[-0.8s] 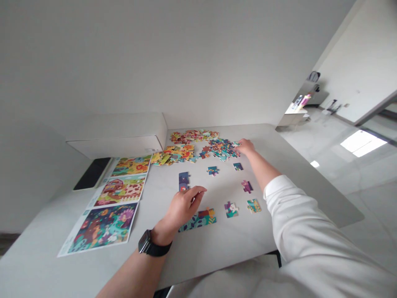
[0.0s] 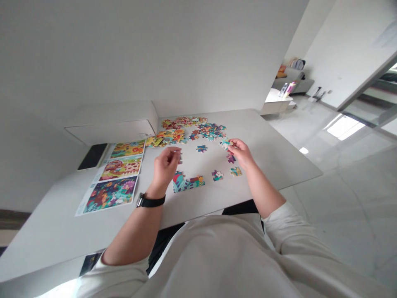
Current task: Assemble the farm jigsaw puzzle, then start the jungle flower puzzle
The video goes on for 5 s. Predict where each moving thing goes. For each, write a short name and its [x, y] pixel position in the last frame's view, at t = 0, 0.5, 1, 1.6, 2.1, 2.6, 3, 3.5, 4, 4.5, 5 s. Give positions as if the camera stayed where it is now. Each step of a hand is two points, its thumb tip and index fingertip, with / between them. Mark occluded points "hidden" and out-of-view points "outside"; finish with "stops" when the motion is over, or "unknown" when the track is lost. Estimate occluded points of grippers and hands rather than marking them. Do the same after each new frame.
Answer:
teal and white puzzle piece: [225, 144] [222, 149] [222, 151] [226, 172] [225, 174] [230, 172] [230, 173] [230, 172] [229, 172] [227, 173] [225, 173]
left hand: [181, 153]/[182, 152] [213, 171]/[214, 168] [214, 181]/[216, 174] [216, 181]/[218, 176] [217, 180]/[219, 175] [217, 180]/[227, 176] [217, 181]/[227, 178] stops
right hand: [227, 145]/[228, 142] [222, 153]/[222, 143] [224, 159]/[223, 147] [229, 177]/[226, 167] [230, 178]/[227, 169] [235, 176]/[231, 168] [238, 175]/[233, 170] [238, 175]/[233, 171] [234, 176]/[230, 174] [234, 179]/[228, 177] [233, 181]/[227, 177]

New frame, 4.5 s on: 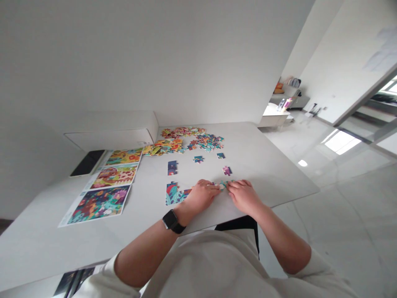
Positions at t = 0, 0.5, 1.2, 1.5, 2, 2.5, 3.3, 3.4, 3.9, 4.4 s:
purple and teal puzzle piece: hidden hidden hidden [221, 140] [223, 141] [207, 159] [198, 173] [199, 175] [203, 190] [203, 191]
left hand: [215, 195]/[222, 194] [213, 194]/[221, 192] [196, 180]/[201, 173] [196, 180]/[201, 173] [196, 179]/[201, 172] [187, 168]/[189, 163] [194, 172]/[193, 175] [194, 174]/[194, 177] [197, 187]/[199, 187] [197, 191]/[200, 188]
right hand: [230, 192]/[224, 190] [228, 195]/[223, 189] [223, 141]/[224, 140] [220, 141]/[221, 141] [220, 140]/[224, 140] [205, 162]/[209, 159] [198, 168]/[198, 165] [197, 171]/[198, 167] [202, 192]/[204, 186] [204, 192]/[205, 188]

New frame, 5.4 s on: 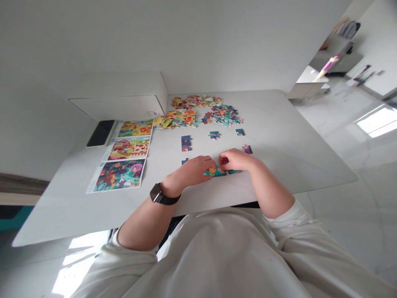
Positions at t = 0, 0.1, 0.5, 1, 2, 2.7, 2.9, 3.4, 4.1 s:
left hand: [209, 176]/[215, 170] [210, 175]/[216, 171] [212, 175]/[218, 174] [211, 176]/[218, 174] [212, 174]/[218, 174] [212, 175]/[216, 175] [212, 175]/[217, 175] [202, 175]/[206, 164] [211, 155]/[205, 164]
right hand: [221, 170]/[221, 167] [221, 170]/[222, 167] [223, 168]/[223, 165] [237, 169]/[232, 165] [235, 177]/[228, 174] [234, 177]/[227, 171] [233, 177]/[226, 170] [234, 177]/[226, 171] [241, 111]/[236, 103]

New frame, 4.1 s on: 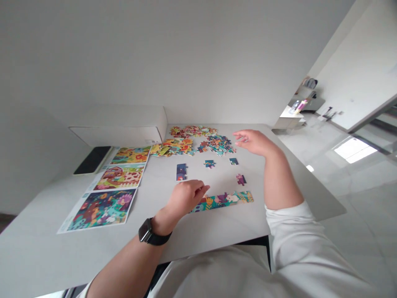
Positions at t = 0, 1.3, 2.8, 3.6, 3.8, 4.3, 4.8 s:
left hand: [207, 186]/[201, 195] [207, 187]/[199, 197] [208, 150]/[207, 147] [212, 147]/[209, 143] [211, 148]/[209, 142] [225, 148]/[226, 144] [221, 143]/[223, 137]
right hand: [235, 145]/[231, 137] [231, 149]/[235, 147] [234, 147]/[233, 146] [240, 145]/[235, 144] [239, 145]/[236, 143] [234, 145]/[232, 142] [234, 146]/[232, 144]

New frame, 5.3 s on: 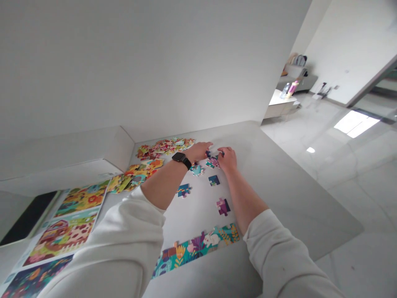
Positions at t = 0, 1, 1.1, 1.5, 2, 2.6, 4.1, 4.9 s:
navy and red puzzle piece: [212, 155] [195, 165] [188, 181] [165, 212] [159, 221] [156, 226] [152, 233] [151, 236]
left hand: [206, 156]/[213, 145] [161, 168]/[165, 161] [137, 186]/[150, 186] [115, 220]/[135, 218] [154, 226]/[156, 220] [152, 225]/[150, 222] [149, 225]/[147, 220] [146, 223]/[154, 215]
right hand: [221, 153]/[217, 150] [195, 168]/[200, 169] [187, 185]/[193, 182] [168, 211]/[170, 204] [166, 218]/[168, 214] [165, 221]/[168, 218] [165, 239]/[157, 235] [166, 240]/[156, 235]

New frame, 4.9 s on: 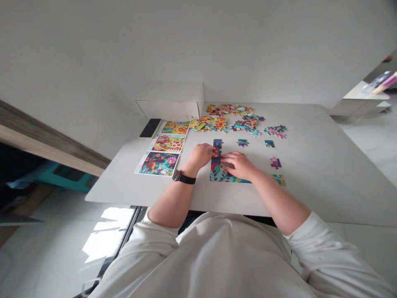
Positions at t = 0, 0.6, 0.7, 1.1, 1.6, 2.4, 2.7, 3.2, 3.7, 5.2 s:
left hand: [212, 153]/[216, 151] [212, 154]/[216, 152] [212, 154]/[217, 152] [215, 155]/[218, 153] [216, 155]/[217, 153] [218, 161]/[220, 152] [219, 160]/[220, 147] [220, 171]/[220, 146] [223, 158]/[222, 148] [215, 128]/[214, 143]
right hand: [224, 167]/[218, 163] [224, 167]/[218, 163] [224, 167]/[218, 162] [221, 165]/[219, 153] [220, 167]/[218, 152] [220, 169]/[218, 154] [221, 166]/[219, 154] [224, 162]/[222, 153] [226, 163]/[223, 156] [265, 124]/[268, 124]

